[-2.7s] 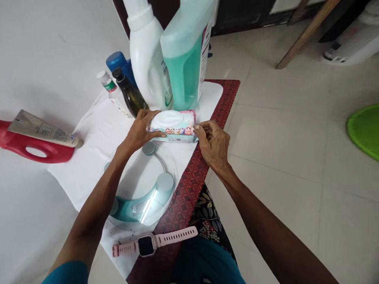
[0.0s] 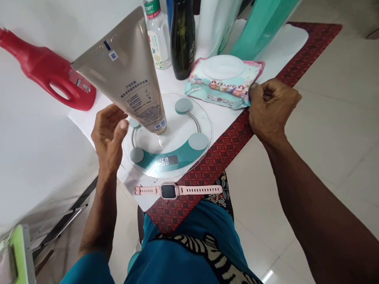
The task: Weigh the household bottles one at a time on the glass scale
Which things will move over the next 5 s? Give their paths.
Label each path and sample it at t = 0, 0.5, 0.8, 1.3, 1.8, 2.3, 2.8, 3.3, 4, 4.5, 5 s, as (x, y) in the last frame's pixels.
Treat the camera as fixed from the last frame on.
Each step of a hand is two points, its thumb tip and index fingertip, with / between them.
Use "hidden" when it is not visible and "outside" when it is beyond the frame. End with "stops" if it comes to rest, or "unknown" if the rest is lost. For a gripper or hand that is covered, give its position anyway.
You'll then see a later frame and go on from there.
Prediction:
beige squeeze tube: (127, 75) (127, 74) (94, 47) (151, 12) stops
red detergent bottle: (53, 75) (53, 75) (53, 75) (53, 75) (53, 75) (55, 78) (42, 100) (85, 105) (125, 90) (121, 87) (125, 84)
left hand: (127, 122)/(122, 109) (155, 123)/(143, 113) (137, 88)/(127, 90) (163, 50)/(153, 53) (82, 72)/(46, 71) (49, 77)/(58, 93) (35, 99)/(49, 125) (56, 131)/(84, 154) (94, 121)/(119, 140) (93, 138)/(108, 145) (109, 103)/(130, 136)
right hand: (250, 89)/(254, 101) (251, 88)/(254, 100) (251, 85)/(253, 98) (255, 82)/(253, 98) (250, 90)/(249, 98) (246, 92)/(248, 97) (248, 87)/(248, 98) (249, 83)/(251, 97) (249, 82)/(253, 97) (254, 86)/(255, 99) (255, 85)/(254, 98)

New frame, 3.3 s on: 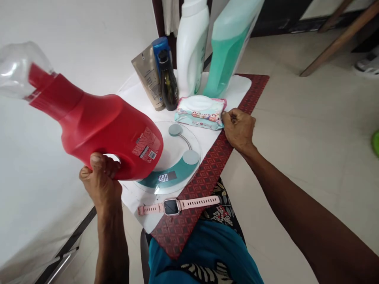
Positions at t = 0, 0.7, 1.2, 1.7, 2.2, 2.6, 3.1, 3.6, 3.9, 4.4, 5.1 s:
red detergent bottle: (107, 133) (132, 120) (128, 119) (133, 117) (117, 95) (115, 84) (125, 77) (129, 73) stops
pack of wet wipes: (200, 111) (200, 111) (200, 111) (200, 111) (200, 111) (200, 111) (200, 111) (200, 111) (207, 109) (205, 108) (165, 148)
left hand: (97, 149)/(101, 170) (115, 143)/(129, 158) (105, 158)/(116, 165) (128, 131)/(138, 154) (104, 94)/(111, 125) (100, 77)/(111, 103) (112, 72)/(121, 93) (122, 71)/(127, 81) (207, 118)/(202, 86) (204, 121)/(201, 94) (170, 164)/(158, 131)
right hand: (221, 112)/(226, 122) (222, 112)/(227, 122) (226, 114)/(229, 123) (227, 114)/(228, 122) (225, 108)/(227, 121) (225, 109)/(227, 122) (225, 111)/(227, 122) (227, 107)/(224, 115) (230, 105)/(226, 119) (243, 99)/(227, 115) (230, 108)/(224, 119)

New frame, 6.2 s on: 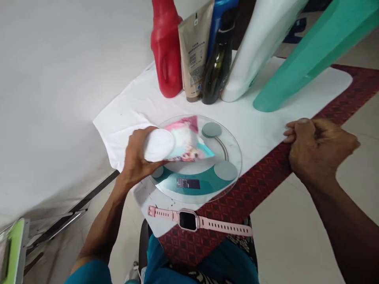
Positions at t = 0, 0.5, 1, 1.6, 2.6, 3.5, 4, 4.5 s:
pack of wet wipes: (175, 142) (103, 106) (106, 107) stops
large bottle of green liquid: (314, 54) (314, 54) (314, 54) (314, 54) (314, 24) (157, 97) (102, 78) (102, 78)
left hand: (169, 158)/(156, 130) (108, 114)/(93, 104) (115, 106)/(93, 97) (305, 94)/(289, 57) outside/(290, 42) (174, 107)/(148, 142) (102, 148)/(146, 138) (132, 146)/(140, 147)
right hand: (296, 123)/(285, 131) (285, 117)/(284, 129) (298, 123)/(286, 126) (308, 114)/(295, 128) (308, 115)/(301, 132) (298, 117)/(290, 130) (300, 121)/(291, 129) (298, 123)/(288, 127)

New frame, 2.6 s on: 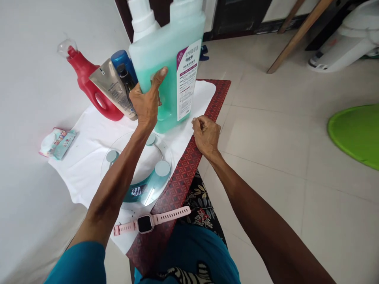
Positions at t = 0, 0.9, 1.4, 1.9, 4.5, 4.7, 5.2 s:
beige squeeze tube: (113, 88) hidden hidden hidden (88, 111) (97, 132) (102, 132)
large bottle of green liquid: (170, 73) (99, 128) (43, 125) stops
left hand: (159, 61)/(152, 88) (76, 146)/(78, 172) (19, 192)/(78, 169) (51, 182)/(79, 177) (92, 117)/(88, 136) (100, 141)/(99, 155) (64, 177)/(76, 168)

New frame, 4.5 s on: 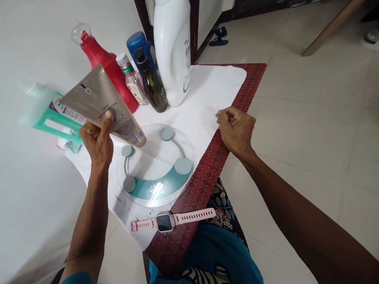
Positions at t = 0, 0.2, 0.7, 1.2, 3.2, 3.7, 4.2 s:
beige squeeze tube: (104, 103) (118, 122) (80, 105) stops
red detergent bottle: (110, 69) (110, 69) (110, 69) (110, 69) (110, 78) (106, 88) (84, 118)
left hand: (108, 108)/(104, 130) (119, 136)/(117, 150) (83, 173)/(93, 163) (107, 179)/(100, 175) (111, 83)/(108, 92) (94, 86)/(103, 105) (71, 138)/(79, 159)
right hand: (218, 112)/(218, 121) (217, 114)/(217, 123) (217, 119)/(214, 120) (215, 122)/(212, 124) (214, 118)/(214, 121) stops

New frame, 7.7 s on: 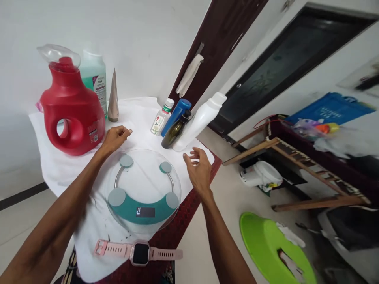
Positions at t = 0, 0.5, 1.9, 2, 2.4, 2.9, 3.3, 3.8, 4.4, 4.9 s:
dark olive pump bottle: (175, 132) (173, 136) (162, 167) (162, 167) (160, 165) (129, 107) (126, 105) stops
small clear bottle with white cap: (162, 118) (162, 118) (162, 118) (162, 118) (162, 118) (162, 118) (162, 118) (162, 118) (162, 124) (154, 164)
left hand: (131, 132)/(127, 139) (127, 136)/(124, 145) (128, 143)/(127, 146) stops
right hand: (186, 154)/(191, 149) (174, 123)/(190, 115) (205, 169)/(197, 162) (195, 173)/(193, 165) (142, 173)/(160, 161) (122, 115)/(131, 108) (119, 111)/(129, 105) (158, 108)/(167, 96) (159, 113)/(171, 110) (149, 154)/(163, 144)

